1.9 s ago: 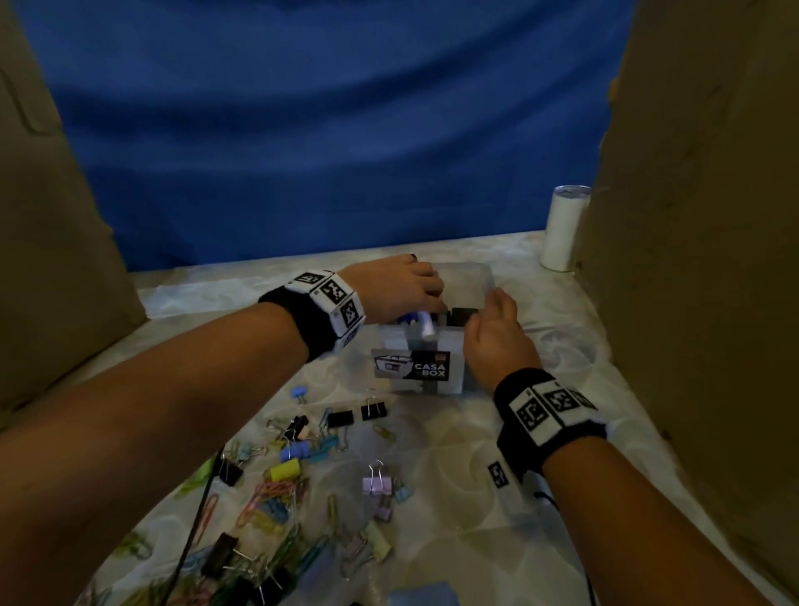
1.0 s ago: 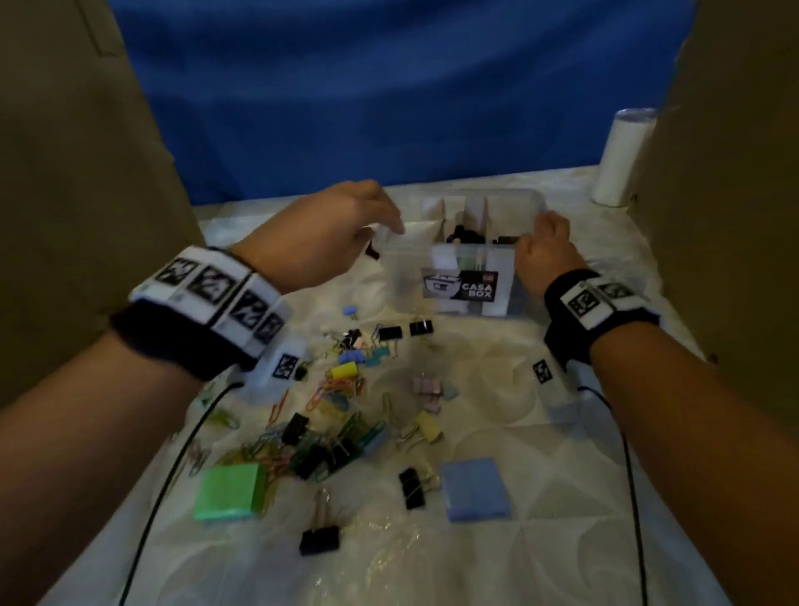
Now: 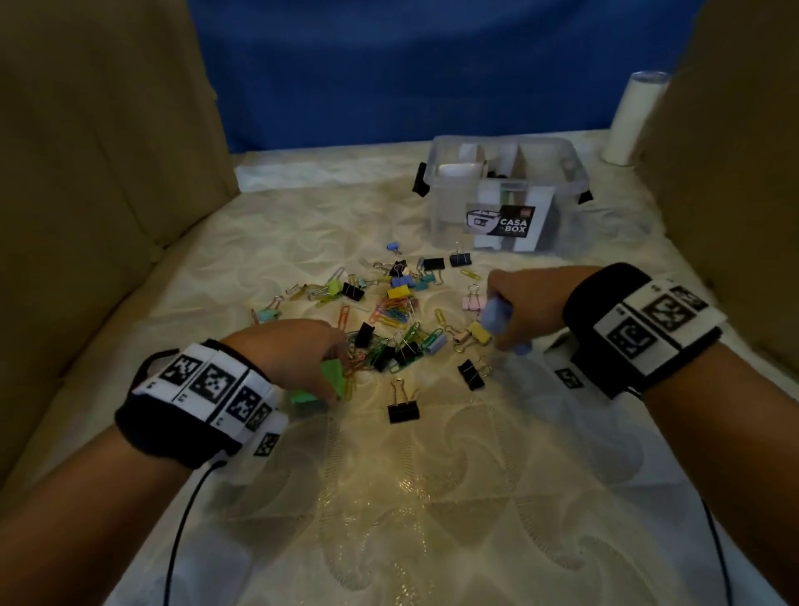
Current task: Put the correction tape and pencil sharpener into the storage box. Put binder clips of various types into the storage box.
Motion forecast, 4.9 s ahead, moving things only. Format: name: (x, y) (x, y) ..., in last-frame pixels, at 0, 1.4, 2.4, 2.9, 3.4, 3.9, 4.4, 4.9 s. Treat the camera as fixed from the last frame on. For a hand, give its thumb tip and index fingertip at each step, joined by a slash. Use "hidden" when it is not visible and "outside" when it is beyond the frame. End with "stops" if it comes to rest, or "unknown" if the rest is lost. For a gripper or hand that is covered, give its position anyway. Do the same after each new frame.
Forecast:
green pencil sharpener: (325, 380) (412, 265) (523, 102) (543, 172) (537, 180) (536, 171) stops
black binder clip: (461, 260) (461, 260) (461, 260) (461, 260) (461, 260) (461, 260) (466, 247) (473, 231)
left hand: (338, 401)/(348, 360) (428, 288)/(430, 251) (520, 153)/(508, 81) (473, 174)/(451, 155) (471, 175)/(451, 159) (424, 196)/(420, 157) (372, 271)/(384, 259) (406, 270)/(398, 268)
right hand: (498, 345)/(501, 321) (541, 185)/(541, 176) (518, 124)/(526, 97) (547, 181)/(549, 153) (544, 169)/(542, 156) (546, 142)/(537, 129) (455, 261)/(448, 241) (471, 228)/(485, 223)

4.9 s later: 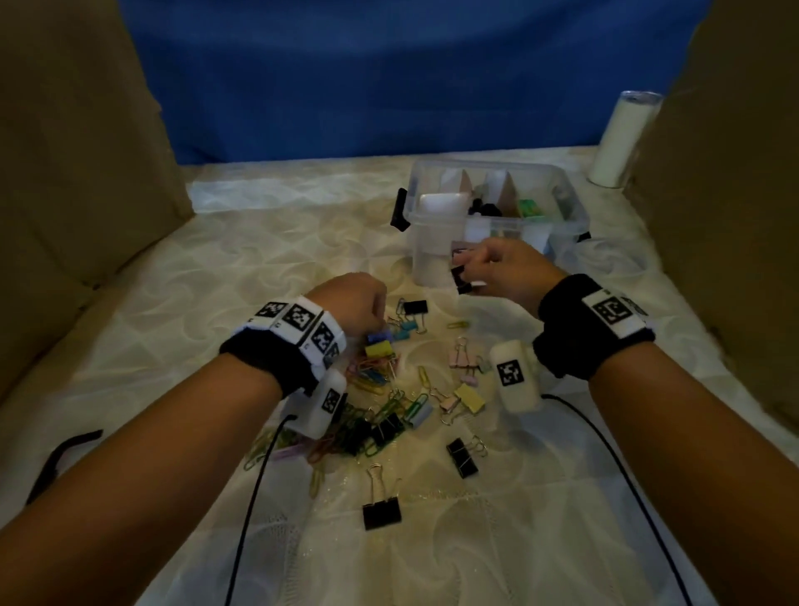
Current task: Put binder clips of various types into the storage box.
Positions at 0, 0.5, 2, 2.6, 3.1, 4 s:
black binder clip: (376, 313) (376, 313) (326, 273) (440, 163) hidden hidden
blue binder clip: (378, 335) hidden (316, 278) hidden hidden hidden
left hand: (383, 320)/(375, 317) (361, 282)/(360, 278) (331, 278)/(338, 263) (432, 168)/(440, 153) (430, 182)/(451, 152) (361, 293)/(366, 290)
right hand: (459, 275)/(475, 272) (447, 358)/(466, 345) (449, 154)/(454, 159) (508, 206)/(547, 194) (509, 206)/(540, 197) (414, 320)/(418, 300)

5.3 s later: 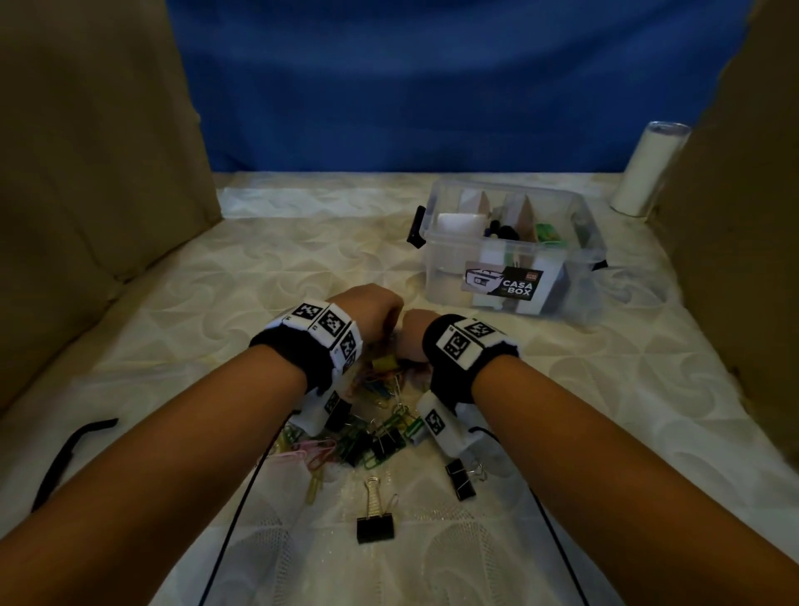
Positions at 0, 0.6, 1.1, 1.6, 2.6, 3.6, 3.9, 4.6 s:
yellow binder clip: (385, 364) (385, 364) (385, 364) (385, 364) (385, 364) (415, 342) hidden hidden
black binder clip: (332, 355) (332, 355) (332, 355) (332, 355) (332, 355) (320, 361) (272, 329) hidden
left hand: (383, 328)/(387, 323) (380, 322)/(383, 319) (371, 314)/(378, 309) (367, 294)/(376, 291) (413, 213)/(435, 191) (317, 368)/(307, 362) (274, 330)/(268, 320) (319, 360)/(314, 330)
right hand: (397, 346)/(407, 351) (426, 356)/(438, 357) (455, 200)/(470, 192) (506, 197)/(512, 208) (538, 239)/(555, 237) (408, 352)/(409, 334) (402, 306)/(393, 319) (373, 338)/(390, 345)

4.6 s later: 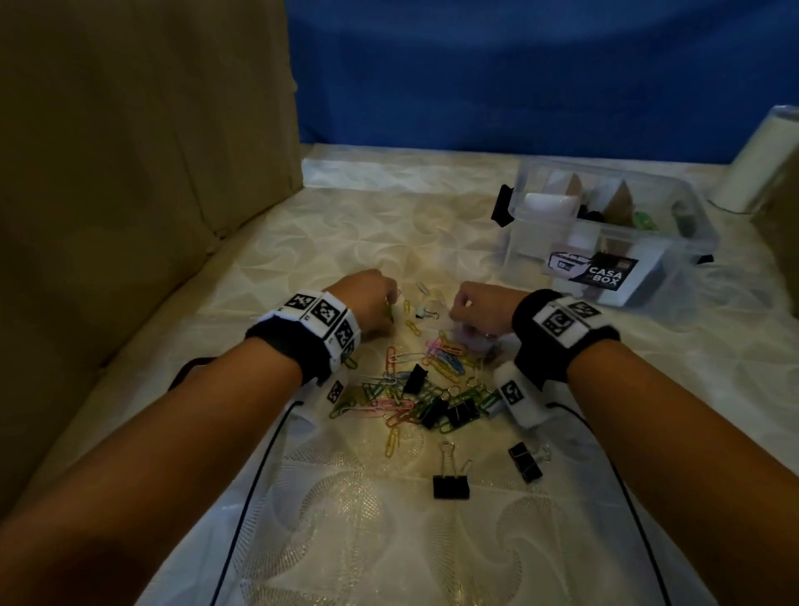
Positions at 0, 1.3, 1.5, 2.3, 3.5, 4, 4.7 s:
lime binder clip: (388, 310) (389, 302) (394, 303) (513, 182) hidden hidden hidden
black binder clip: (416, 380) (416, 380) (416, 380) (416, 380) (416, 380) (417, 369) (480, 308)
left hand: (395, 327)/(391, 299) (394, 309)/(396, 288) (394, 310)/(401, 287) (512, 191)/(525, 167) (320, 271)/(334, 249) (331, 336)/(310, 322) (342, 280)/(333, 283)
right hand: (449, 312)/(467, 320) (539, 160)/(551, 171) (544, 168)/(549, 159) (615, 204)/(642, 200) (542, 219)/(562, 182) (416, 376)/(404, 372) (481, 300)/(469, 312)

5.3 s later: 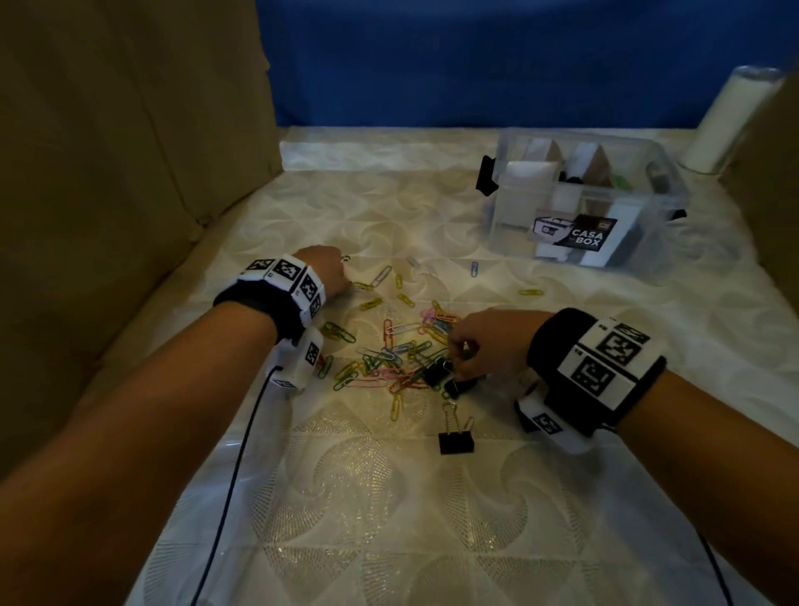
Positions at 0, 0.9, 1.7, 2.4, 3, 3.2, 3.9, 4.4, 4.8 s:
large black binder clip: (456, 442) (456, 442) (456, 442) (456, 442) (456, 442) (456, 442) (455, 441) (434, 435) (410, 370)
black binder clip: (528, 416) (528, 416) (528, 416) (528, 416) (528, 416) (528, 416) (517, 411) (546, 347) hidden
black binder clip: (461, 381) (497, 328) hidden hidden hidden hidden hidden hidden hidden
left hand: (346, 277)/(334, 279) (354, 290)/(335, 284) (366, 270)/(362, 259) (505, 166)/(493, 160) (528, 149)/(530, 115) (527, 141)/(548, 100) (457, 495)/(486, 443) (447, 454)/(465, 441) (427, 390)/(435, 376)
right hand: (448, 372)/(458, 365) (482, 309)/(499, 317) (543, 118)/(545, 112) (600, 185)/(622, 175) (600, 186)/(614, 178) (596, 190)/(622, 171) (523, 442)/(503, 398) (527, 371)/(525, 349) (571, 343)/(566, 333)

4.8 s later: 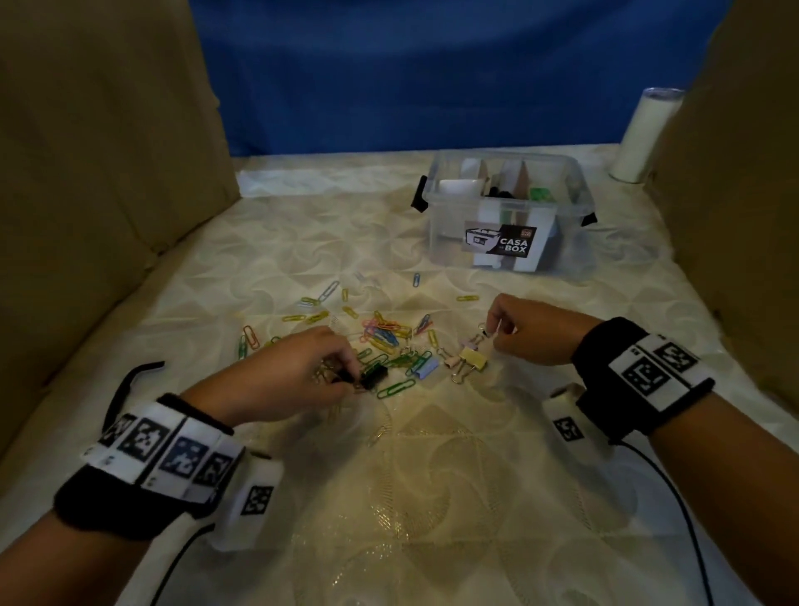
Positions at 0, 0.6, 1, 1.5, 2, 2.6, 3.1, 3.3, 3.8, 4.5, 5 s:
black binder clip: hidden hidden hidden (489, 329) (511, 343) (515, 343) (518, 343) (539, 326) hidden hidden hidden
black binder clip: (373, 375) (377, 375) (371, 368) (387, 349) (405, 328) (409, 360) (356, 303) (360, 313) hidden hidden hidden
pale blue binder clip: (426, 367) (426, 367) (426, 367) (426, 367) (426, 367) (420, 369) (375, 285) (370, 290) hidden hidden hidden
small turquoise binder clip: hidden hidden hidden (472, 316) hidden hidden hidden (491, 329) (493, 327) hidden hidden
small peach binder clip: (454, 362) (454, 362) (454, 362) (454, 362) (454, 362) (472, 349) (488, 338) hidden hidden hidden hidden
left hand: (354, 390)/(362, 377) (371, 371)/(373, 359) (368, 380)/(385, 355) (335, 302)/(334, 308) (425, 343)/(415, 325) (425, 375)/(424, 356) (372, 268)/(379, 296) (365, 272)/(379, 302) (479, 328)/(458, 321) (487, 333)/(467, 335) (404, 251)/(402, 266)
right hand: (491, 341)/(488, 332) (474, 381)/(476, 361) (460, 331)/(475, 315) (461, 296)/(465, 307) (486, 300)/(488, 320) (445, 359)/(454, 352) (494, 329)/(486, 328) (511, 303)/(508, 314) (488, 331)/(487, 315) (507, 339)/(525, 343) (483, 198)/(496, 209)

